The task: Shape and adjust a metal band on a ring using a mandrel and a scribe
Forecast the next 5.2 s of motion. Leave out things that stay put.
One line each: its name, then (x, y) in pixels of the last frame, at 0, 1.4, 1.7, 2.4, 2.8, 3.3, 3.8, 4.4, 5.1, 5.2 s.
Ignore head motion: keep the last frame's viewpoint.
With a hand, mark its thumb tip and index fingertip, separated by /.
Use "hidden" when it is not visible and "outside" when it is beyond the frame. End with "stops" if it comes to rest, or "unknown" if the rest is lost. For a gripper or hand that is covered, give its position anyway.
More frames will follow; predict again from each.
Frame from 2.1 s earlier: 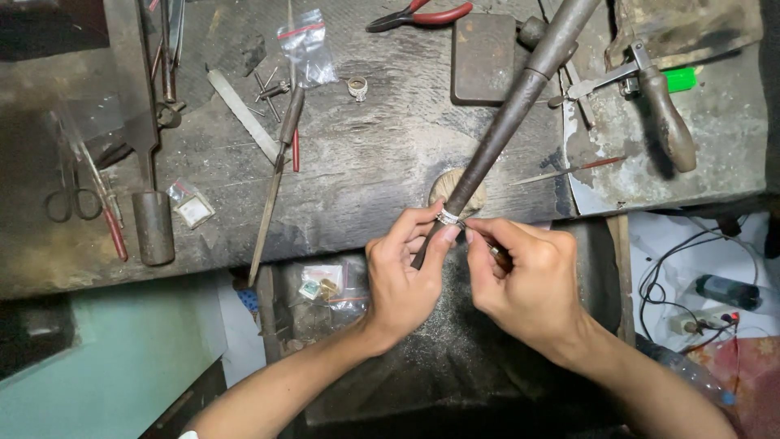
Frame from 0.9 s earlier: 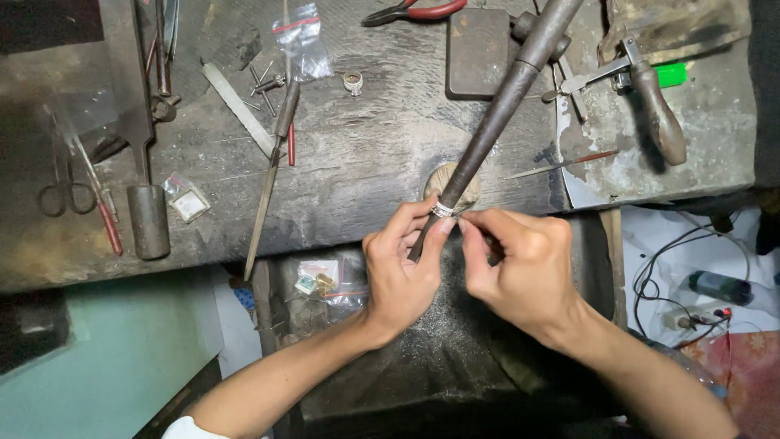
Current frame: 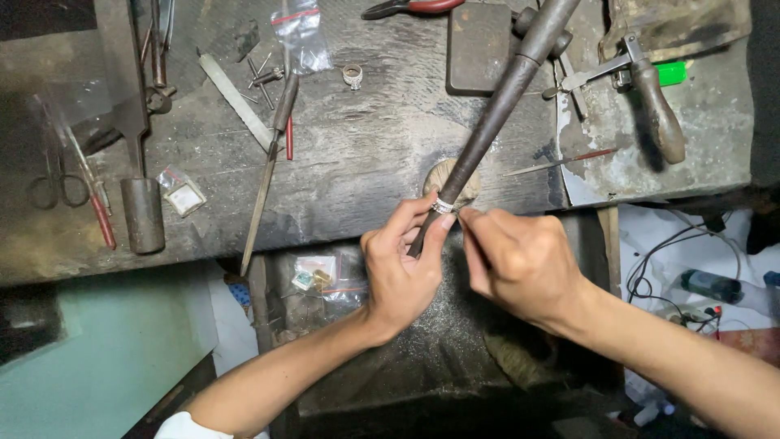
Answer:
wooden-handled scribe: (463, 212) (460, 214) (491, 236) (464, 220) (462, 216) (512, 236) (513, 247) (502, 237) stops
right hand: (467, 228)/(464, 231) (468, 236)/(468, 229) (469, 223)/(472, 231) (466, 232)/(479, 246) (468, 232)/(479, 242) (488, 223)/(476, 220) (480, 238)/(475, 199) (467, 220)/(455, 206) stops

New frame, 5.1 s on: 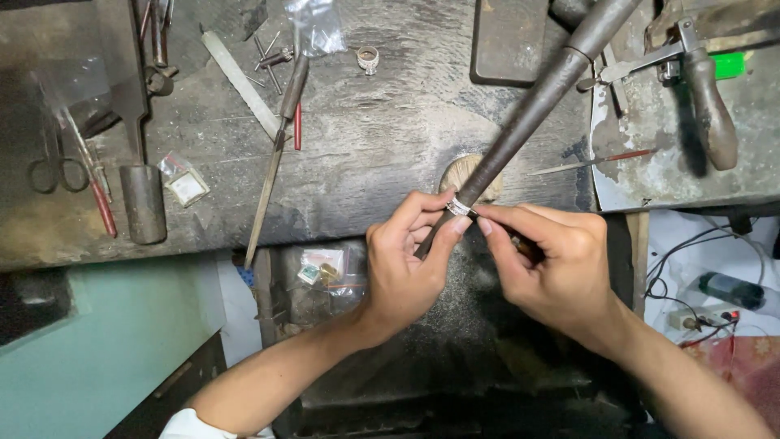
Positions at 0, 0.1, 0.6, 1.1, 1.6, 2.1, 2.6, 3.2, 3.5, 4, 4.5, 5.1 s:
wooden-handled scribe: (519, 243) (520, 242) (518, 242) (477, 218) (482, 222) (487, 225) (509, 258) (512, 257) stops
right hand: (483, 223)/(472, 213) (483, 222)/(473, 214) (486, 225)/(474, 214) (485, 243)/(476, 211) (482, 240)/(481, 224) (492, 240)/(483, 212) (482, 234)/(474, 209) stops

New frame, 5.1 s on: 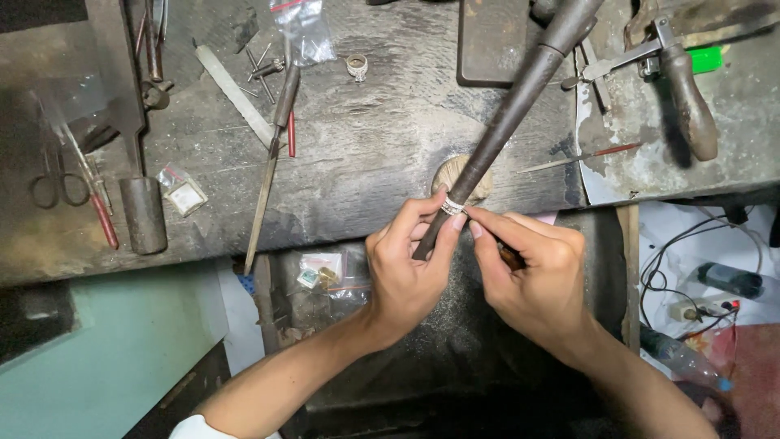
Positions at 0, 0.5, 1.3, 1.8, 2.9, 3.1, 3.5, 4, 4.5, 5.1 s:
wooden-handled scribe: (507, 252) (505, 251) (509, 241) (508, 242) (496, 246) (469, 218) (468, 218) (504, 243) stops
right hand: (476, 225)/(463, 209) (479, 225)/(467, 213) (479, 220)/(473, 228) (480, 219)/(470, 227) (478, 227)/(469, 232) (477, 227)/(475, 233) stops

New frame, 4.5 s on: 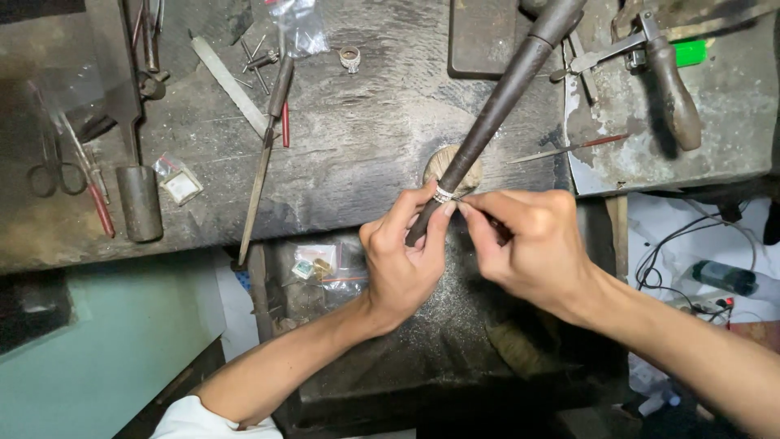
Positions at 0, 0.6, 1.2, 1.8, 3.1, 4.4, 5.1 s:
wooden-handled scribe: (495, 224) (495, 225) (476, 220) (501, 218) (529, 241) (498, 238) (496, 237)
left hand: (445, 205)/(441, 195) (445, 204)/(440, 196) (444, 206)/(440, 196) (445, 204)/(440, 196) (447, 208)/(439, 191) (446, 206)/(430, 171) (448, 207)/(436, 191)
right hand: (469, 208)/(466, 214) (472, 211)/(465, 214) (473, 217)/(467, 222) (470, 205)/(465, 208) (495, 237)/(496, 212) (470, 211)/(456, 193) (468, 211)/(454, 196)

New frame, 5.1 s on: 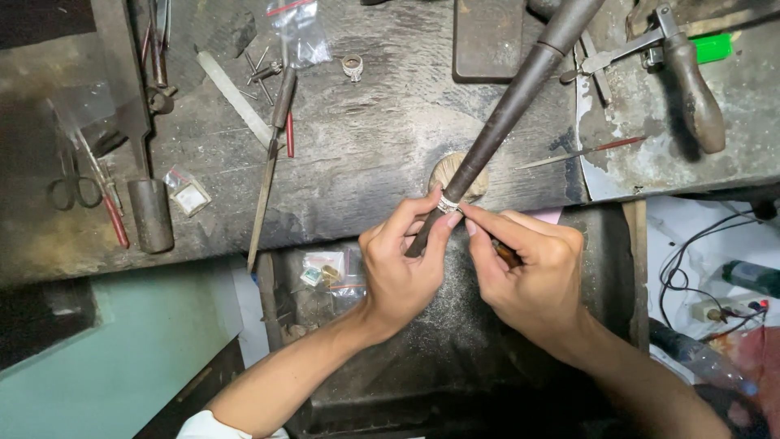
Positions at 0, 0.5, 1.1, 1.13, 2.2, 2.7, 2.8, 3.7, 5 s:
wooden-handled scribe: (502, 249) (499, 247) (491, 248) (491, 248) (502, 240) (482, 236) (468, 217) (502, 238) (607, 118)
right hand: (474, 222)/(459, 207) (473, 222)/(465, 220) (475, 223)/(463, 224) (475, 222)/(462, 223) (473, 220)/(469, 228) (470, 230)/(466, 233) (471, 238)/(471, 225) (475, 220)/(468, 223) (590, 123)/(570, 98)

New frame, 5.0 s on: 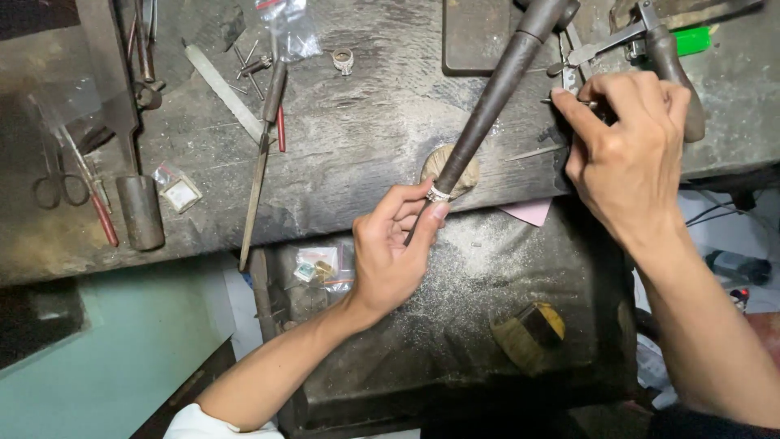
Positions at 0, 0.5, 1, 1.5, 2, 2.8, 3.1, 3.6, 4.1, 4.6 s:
tapered steel ring mandrel: (500, 89) (501, 90) (501, 89) (501, 89) (496, 91) (487, 106) (487, 115) (486, 115) (484, 115) (486, 102)
red-handled needle file: (548, 150) (548, 150) (548, 150) (548, 150) (567, 142) (561, 278) (560, 314) hidden hidden hidden
short yellow-handled brush: (531, 334) (531, 334) (531, 334) (531, 334) (531, 334) (525, 358) (559, 335) (551, 327) (555, 316) (560, 303)
right hand: (577, 114)/(557, 90) (495, 261)/(488, 256) (470, 273)/(467, 271) (510, 233)/(509, 231) (557, 153)/(546, 135) (508, 356)/(527, 316) (559, 340)/(562, 317) (531, 345)/(547, 286) (520, 291)/(515, 272) (411, 333)/(403, 310)

